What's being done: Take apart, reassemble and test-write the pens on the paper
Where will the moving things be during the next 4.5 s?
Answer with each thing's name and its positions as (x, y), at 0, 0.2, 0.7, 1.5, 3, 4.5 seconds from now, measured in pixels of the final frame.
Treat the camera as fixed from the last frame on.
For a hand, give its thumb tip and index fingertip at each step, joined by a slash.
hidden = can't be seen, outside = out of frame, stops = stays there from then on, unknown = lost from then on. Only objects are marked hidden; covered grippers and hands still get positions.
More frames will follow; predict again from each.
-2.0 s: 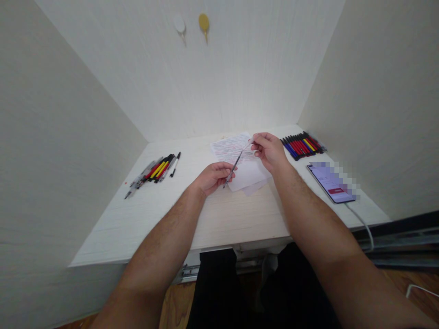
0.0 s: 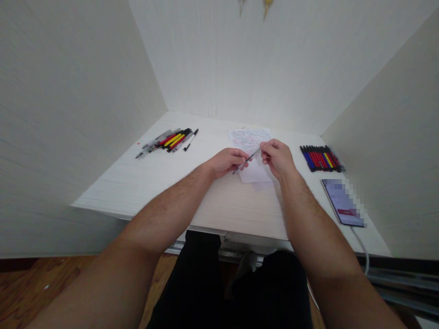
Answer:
clear grey pen: (247, 161) (247, 160) (247, 158) (249, 155) (278, 145) (257, 154)
left hand: (247, 162)/(249, 160) (247, 163)/(249, 160) (246, 162)/(249, 160) (248, 158)/(249, 157) (242, 167)/(240, 150) (246, 169)/(241, 152)
right hand: (260, 143)/(266, 148) (259, 143)/(264, 148) (259, 142)/(263, 147) (253, 146)/(255, 150) (277, 140)/(280, 133) (249, 156)/(246, 156)

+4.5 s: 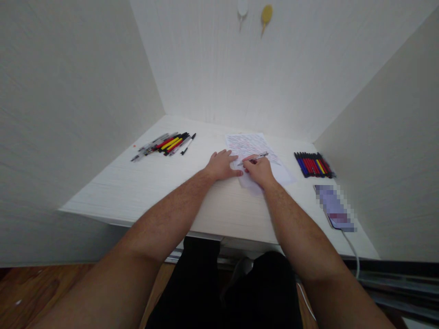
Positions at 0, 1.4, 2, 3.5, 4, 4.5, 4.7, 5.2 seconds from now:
clear grey pen: (254, 159) (260, 158) (261, 156) (332, 61) (263, 152) (251, 159) (260, 157) (254, 158)
right hand: (246, 162)/(243, 162) (252, 159)/(249, 164) (252, 157)/(250, 158) (296, 85)/(291, 86) (255, 154)/(253, 159) (245, 159)/(243, 167) (252, 158)/(250, 163) (247, 159)/(245, 166)

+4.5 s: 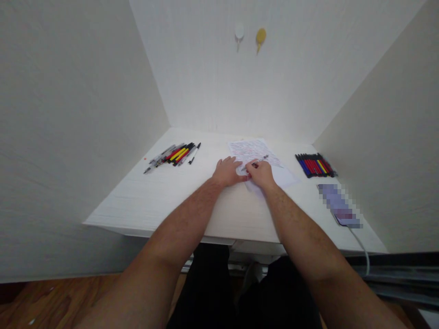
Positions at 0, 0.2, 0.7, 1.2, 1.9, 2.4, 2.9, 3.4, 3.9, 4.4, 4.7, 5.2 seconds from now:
clear grey pen: (255, 164) (263, 161) (258, 162) (257, 161) (269, 159) (260, 161) (259, 161) (258, 159) (261, 155) (324, 154) (326, 162) (329, 165)
left hand: (248, 178)/(242, 163) (248, 178)/(241, 162) (247, 178)/(241, 162) (248, 178)/(241, 162) (245, 174)/(240, 161) (249, 173)/(247, 165) (249, 169)/(249, 165) (250, 170)/(251, 169) (250, 171)/(250, 168) (246, 173)/(245, 170) stops
right hand: (249, 164)/(248, 171) (256, 162)/(254, 167) (252, 164)/(250, 171) (251, 162)/(250, 170) (268, 160)/(267, 151) (262, 155)/(263, 153) (263, 154)/(266, 153) (257, 161)/(263, 157) (255, 165)/(259, 161) (331, 161)/(328, 159) (335, 164)/(334, 164) (297, 157)/(297, 158)

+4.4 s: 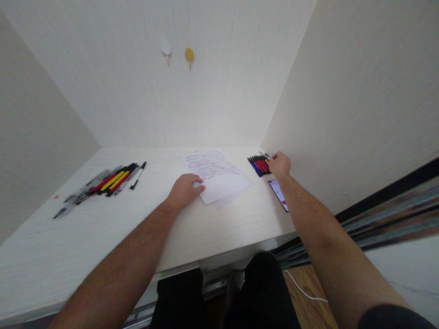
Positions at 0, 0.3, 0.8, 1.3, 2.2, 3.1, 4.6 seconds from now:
clear grey pen: (268, 155) (271, 161) stops
white pen with black clicker: (139, 175) (139, 175) (139, 175) (139, 175) (158, 178) (205, 181) (205, 182)
black pen grip tip: (143, 165) (143, 165) (143, 165) (143, 165) (163, 170) (212, 173) (211, 174)
left hand: (202, 186)/(202, 183) (202, 186)/(201, 183) (202, 187)/(202, 184) (181, 175)/(180, 174) (158, 186)/(156, 174) (202, 186)/(206, 180) (204, 186)/(209, 181)
right hand: (274, 160)/(272, 159) (277, 162)/(277, 162) (247, 162)/(248, 162) (219, 174)/(220, 176) (216, 175)/(215, 176) (213, 165)/(216, 172) (211, 168)/(217, 171)

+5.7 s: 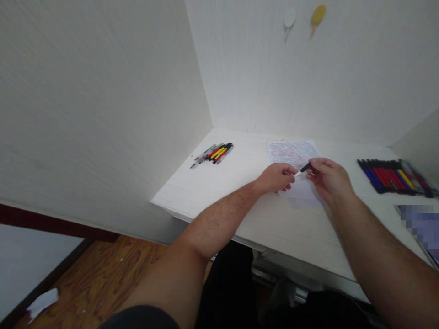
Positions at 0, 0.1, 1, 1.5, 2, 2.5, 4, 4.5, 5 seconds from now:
white pen with black clicker: (294, 177) (292, 180) (293, 179) (292, 178) (284, 180) (283, 183) (281, 182) stops
black pen grip tip: (306, 167) (307, 167) (307, 166) (319, 159) (325, 163) (316, 167) (314, 184) stops
thin pen ink refill: hidden hidden hidden (314, 166) (318, 175) (300, 187) (300, 187) (294, 184) (292, 179)
left hand: (293, 179)/(298, 176) (293, 180)/(300, 178) (295, 180)/(299, 177) (293, 179)/(298, 177) (288, 177)/(291, 177) (288, 178)/(288, 176) (290, 188)/(288, 173) (290, 187)/(287, 174) (266, 159)/(268, 159)
right hand: (309, 161)/(312, 162) (310, 162)/(311, 162) (311, 159)/(310, 161) (321, 151)/(323, 158) (325, 152)/(327, 159) (314, 161)/(315, 165) (309, 178)/(308, 177) (305, 175)/(299, 174) (339, 166)/(333, 165)

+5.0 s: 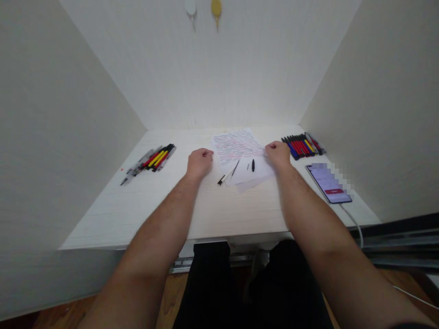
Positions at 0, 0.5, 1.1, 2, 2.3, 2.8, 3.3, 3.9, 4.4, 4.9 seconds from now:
white pen with black clicker: (225, 175) (225, 175) (225, 175) (225, 175) (223, 175) (223, 172) (223, 166) stops
thin pen ink refill: (235, 168) (235, 168) (235, 168) (235, 168) (234, 169) (237, 169) (241, 164) (246, 147) (242, 150) (238, 155)
left hand: (210, 155)/(213, 154) (206, 157)/(209, 154) (216, 161)/(216, 160) (229, 167)/(226, 166) (232, 175)/(229, 171) (226, 171)/(226, 171) (227, 162)/(225, 166) (231, 167)/(232, 167) stops
right hand: (269, 147)/(266, 147) (270, 147)/(267, 147) (270, 147)/(267, 147) (252, 149)/(249, 149) (239, 164)/(238, 167) (241, 168)/(238, 167) (242, 156)/(239, 156) (252, 138)/(255, 144) (247, 142)/(247, 145) (241, 150)/(244, 150)

